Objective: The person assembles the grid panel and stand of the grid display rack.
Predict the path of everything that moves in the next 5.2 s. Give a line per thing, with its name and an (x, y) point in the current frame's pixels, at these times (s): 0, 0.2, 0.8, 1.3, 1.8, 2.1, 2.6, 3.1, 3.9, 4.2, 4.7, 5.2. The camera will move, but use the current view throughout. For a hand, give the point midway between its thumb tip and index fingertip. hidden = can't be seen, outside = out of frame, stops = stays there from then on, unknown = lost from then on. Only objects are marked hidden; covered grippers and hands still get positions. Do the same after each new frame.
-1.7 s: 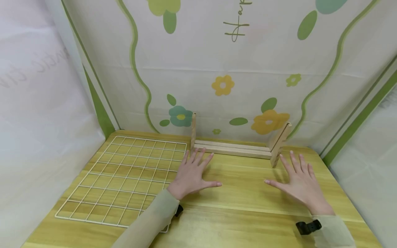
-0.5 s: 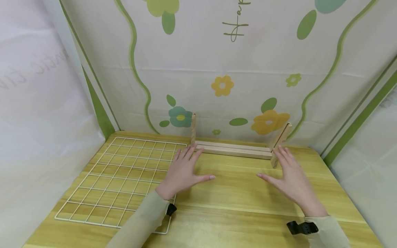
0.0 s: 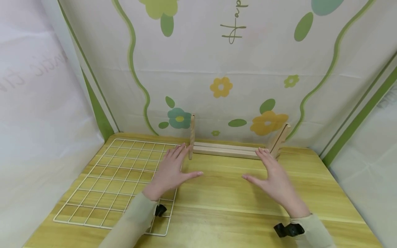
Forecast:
white wire grid panel: (133, 176) (133, 176) (133, 176) (133, 176) (133, 176) (133, 176) (133, 176) (133, 176) (140, 177) (142, 178) (142, 176) (141, 172)
left hand: (195, 160) (189, 160) (171, 158) (151, 158) (127, 157) (113, 157) (103, 163) unknown
right hand: (252, 164) (245, 166) (228, 170) (217, 172) (206, 176) (198, 180) (186, 187) (179, 195) (179, 194) (180, 194) (181, 193) (185, 188)

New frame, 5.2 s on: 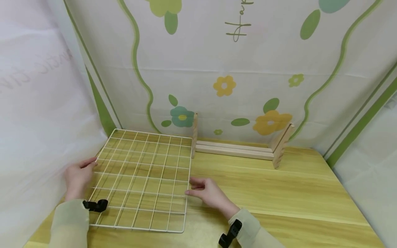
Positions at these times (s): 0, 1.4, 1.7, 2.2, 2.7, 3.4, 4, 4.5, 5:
white wire grid panel: (143, 170) (136, 156) (134, 154) (131, 152) stops
left hand: (92, 161) (80, 146) (77, 144) (73, 141) (72, 140) (92, 130) (99, 127) stops
right hand: (187, 187) (186, 171) (187, 169) (188, 167) (188, 167) (188, 168) (189, 172) (206, 170) (233, 165)

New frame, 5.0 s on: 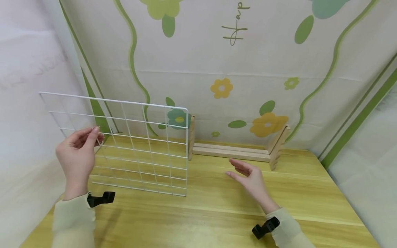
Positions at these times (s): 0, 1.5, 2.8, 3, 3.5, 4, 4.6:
white wire grid panel: (127, 155) (121, 157) stops
wooden rack stand: (231, 152) (231, 152) (231, 152) (232, 153) (231, 155) (225, 160) (215, 165)
left hand: (95, 129) (89, 133) (85, 137) stops
right hand: (230, 167) (295, 139) (286, 130) (285, 131) (286, 135) (279, 138) (272, 143)

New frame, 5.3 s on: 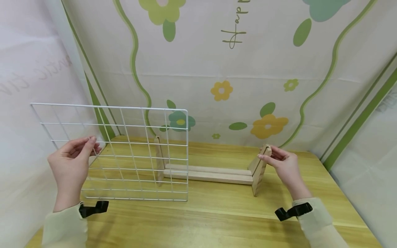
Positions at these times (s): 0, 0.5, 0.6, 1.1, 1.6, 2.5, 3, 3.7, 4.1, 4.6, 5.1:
white wire grid panel: (123, 162) (123, 162) (123, 161) (123, 162) (123, 161) (123, 162) (137, 158) (155, 156) (161, 156) (164, 154) (169, 153)
wooden rack stand: (208, 174) (205, 179) (204, 180) (204, 180) (204, 181) (204, 181) (204, 180) (204, 180) (204, 181) (204, 181) (206, 178)
left hand: (91, 140) (91, 140) (91, 140) (91, 140) (96, 142) (94, 143) (110, 140) (128, 135) (134, 134) (138, 133) (143, 131)
right hand: (266, 151) (263, 156) (263, 158) stops

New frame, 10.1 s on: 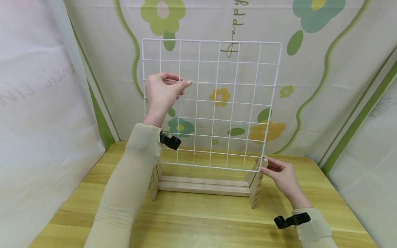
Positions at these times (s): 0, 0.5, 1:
white wire grid panel: (205, 110) (206, 102) (211, 102)
left hand: (186, 79) (185, 71) (191, 70)

